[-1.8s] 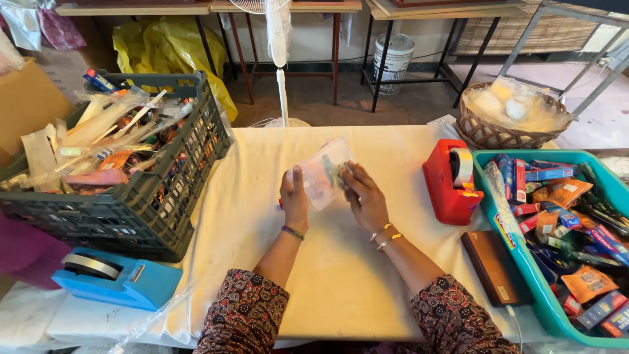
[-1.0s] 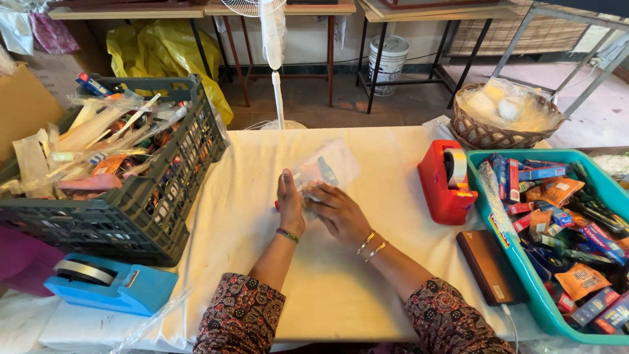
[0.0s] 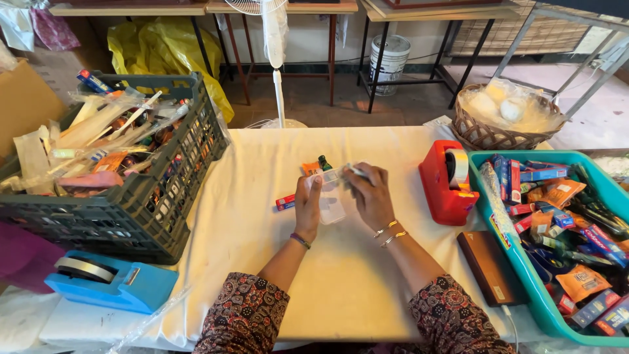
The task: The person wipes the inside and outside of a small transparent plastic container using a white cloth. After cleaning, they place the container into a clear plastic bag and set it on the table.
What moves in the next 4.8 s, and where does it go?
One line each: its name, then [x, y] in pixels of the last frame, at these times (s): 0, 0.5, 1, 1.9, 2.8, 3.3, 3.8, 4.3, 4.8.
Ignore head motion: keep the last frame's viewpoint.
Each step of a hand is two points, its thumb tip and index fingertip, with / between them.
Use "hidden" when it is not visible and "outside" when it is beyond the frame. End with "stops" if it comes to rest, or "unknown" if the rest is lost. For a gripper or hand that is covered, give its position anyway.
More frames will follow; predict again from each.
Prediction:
small transparent plastic container: [335, 192] [317, 177] [330, 178] [313, 176] [319, 179] [340, 192] [318, 179] [338, 191] [333, 183]
small crumpled white cloth: [351, 176] [345, 177] [315, 200] [340, 184] [341, 184] [338, 184] [335, 192] [350, 179] [322, 200]
left hand: [316, 179]/[319, 180] [280, 172]/[288, 172] [292, 175]/[299, 177] [278, 172]/[285, 171] [286, 174]/[291, 174] [319, 181]/[325, 183] [282, 173]/[289, 175] [316, 180]/[320, 182] [304, 180]/[307, 180]
right hand: [355, 190]/[343, 172] [353, 190]/[343, 171] [319, 220]/[309, 207] [345, 194]/[339, 181] [348, 195]/[340, 179] [344, 196]/[333, 177] [343, 203]/[333, 188] [354, 190]/[346, 172] [330, 211]/[319, 193]

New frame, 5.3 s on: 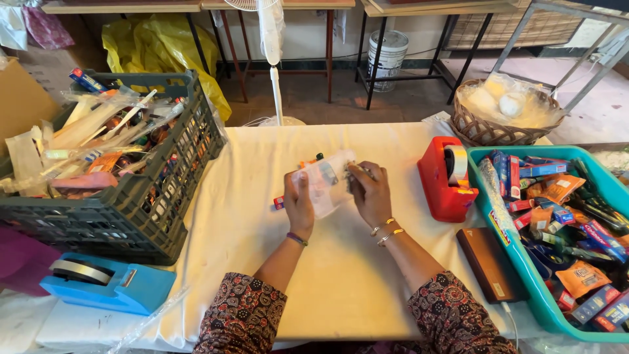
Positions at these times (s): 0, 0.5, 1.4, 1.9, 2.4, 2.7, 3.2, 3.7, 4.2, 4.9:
small transparent plastic container: [327, 183] [342, 186] [322, 178] [333, 191] [337, 187] [335, 192] [336, 193] [341, 187] [337, 198] [339, 189]
small crumpled white cloth: [352, 175] [324, 193] [313, 198] [353, 175] [326, 190] [350, 175] [335, 185] [323, 192] [341, 183] [321, 199]
left hand: [302, 175]/[305, 174] [310, 180]/[317, 176] [284, 172]/[291, 171] [311, 177]/[312, 176] [309, 179]/[310, 170] [316, 179]/[314, 173] [317, 182]/[318, 176] [314, 180]/[314, 175] [319, 183]/[322, 178] [304, 181]/[312, 176]
right hand: [356, 181]/[351, 166] [326, 204]/[318, 191] [323, 207]/[310, 192] [355, 180]/[350, 166] [332, 197]/[322, 184] [354, 180]/[349, 166] [339, 193]/[332, 178] [329, 201]/[323, 188] [348, 188]/[342, 175] [326, 201]/[320, 191]

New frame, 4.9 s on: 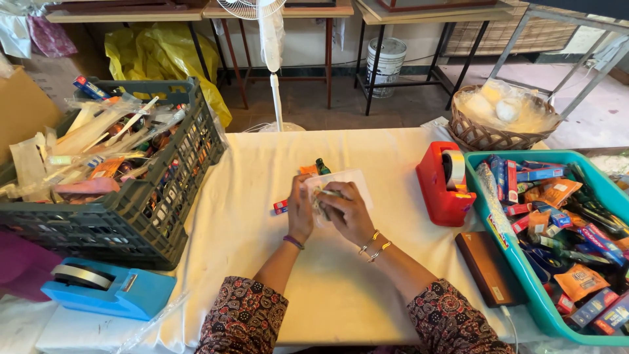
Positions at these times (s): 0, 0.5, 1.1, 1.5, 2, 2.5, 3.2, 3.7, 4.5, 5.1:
small transparent plastic container: [338, 192] [315, 188] [334, 200] [346, 194] [335, 200] [337, 203] [322, 192] [321, 186] [329, 190] [330, 191]
small crumpled white cloth: [320, 202] [322, 201] [354, 181] [322, 194] [348, 183] [343, 185] [345, 186] [314, 203] [316, 206] [317, 207]
left hand: [304, 184]/[312, 179] [283, 177]/[287, 180] [312, 182]/[312, 184] [309, 188]/[318, 186] [314, 183]/[313, 185] [321, 187]/[318, 186] [293, 178]/[295, 182] [296, 177]/[295, 180] [301, 178]/[302, 185] [301, 178]/[305, 182]
right hand: [326, 204]/[320, 194] [327, 210]/[319, 201] [353, 181]/[352, 172] [326, 202]/[320, 191] [351, 185]/[349, 176] [346, 187]/[343, 176] [350, 189]/[347, 178] [319, 209]/[314, 199] [318, 211]/[313, 203] [318, 213]/[314, 205]

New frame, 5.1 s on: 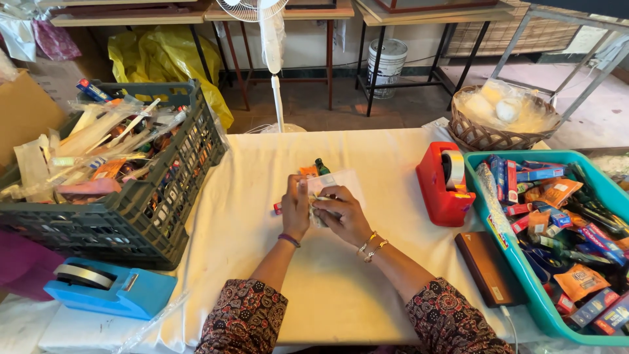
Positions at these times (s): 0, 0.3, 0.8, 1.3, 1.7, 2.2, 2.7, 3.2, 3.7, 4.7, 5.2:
small transparent plastic container: [330, 192] [336, 202] [314, 189] [329, 193] [323, 195] [324, 194] [326, 191] [326, 195] [338, 205] [335, 198] [320, 194]
small crumpled white cloth: [317, 207] [348, 187] [343, 192] [323, 206] [335, 200] [337, 196] [317, 209] [328, 204] [338, 194] [324, 207] [329, 207]
left hand: [302, 179]/[306, 183] [318, 185]/[316, 186] [284, 175]/[286, 181] [302, 179]/[303, 185] [296, 178]/[301, 179] [300, 179]/[303, 184] [300, 179]/[303, 184] [297, 179]/[301, 186] [322, 188]/[324, 187] [312, 186]/[313, 187] [292, 178]/[297, 184]
right hand: [318, 214]/[314, 206] [346, 188]/[343, 179] [344, 193]/[341, 185] [325, 212]/[319, 202] [337, 203]/[332, 193] [340, 204]/[334, 195] [322, 218]/[317, 206] [331, 214]/[327, 204] [343, 196]/[337, 187] [325, 211]/[322, 202] [333, 214]/[328, 207]

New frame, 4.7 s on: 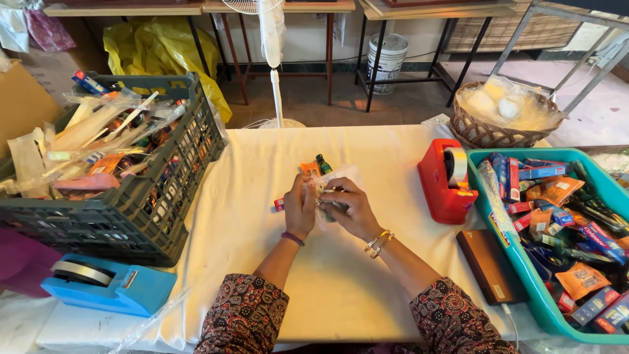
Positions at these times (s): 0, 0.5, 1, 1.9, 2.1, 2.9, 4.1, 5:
small transparent plastic container: [335, 194] [320, 189] [337, 200] [337, 204] [339, 204] [314, 176] [330, 177] [337, 178]
small crumpled white cloth: [324, 203] [329, 202] [359, 180] [350, 183] [363, 179] [309, 204] [340, 190] [324, 202]
left hand: [312, 181]/[312, 183] [292, 173]/[296, 179] [315, 181]/[316, 186] [322, 186]/[320, 189] [322, 186]/[320, 188] [275, 173]/[284, 175] [327, 195]/[313, 178] [328, 199]/[320, 184]
right hand: [325, 206]/[322, 197] [332, 209]/[327, 202] [357, 180]/[357, 173] [350, 184]/[348, 176] [359, 178]/[360, 171] [317, 219]/[306, 199] [345, 196]/[336, 178] [332, 207]/[321, 195]

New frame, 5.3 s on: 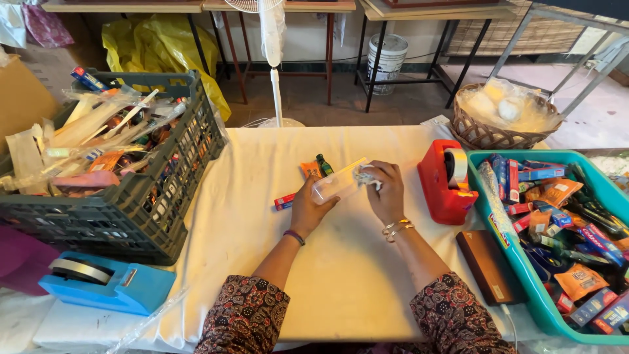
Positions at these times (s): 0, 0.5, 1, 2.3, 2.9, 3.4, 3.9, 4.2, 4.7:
small crumpled white cloth: [366, 178] [360, 182] [343, 193] [336, 198] [337, 199] [329, 203] [344, 192] [353, 189] [331, 203]
right hand: [370, 181]/[363, 170] [362, 187]/[353, 175] [345, 199]/[338, 183] [346, 210]/[333, 187] [343, 208]/[334, 187] [332, 212]/[323, 191] [350, 206]/[341, 182] [358, 201]/[348, 178] [334, 210]/[326, 192]

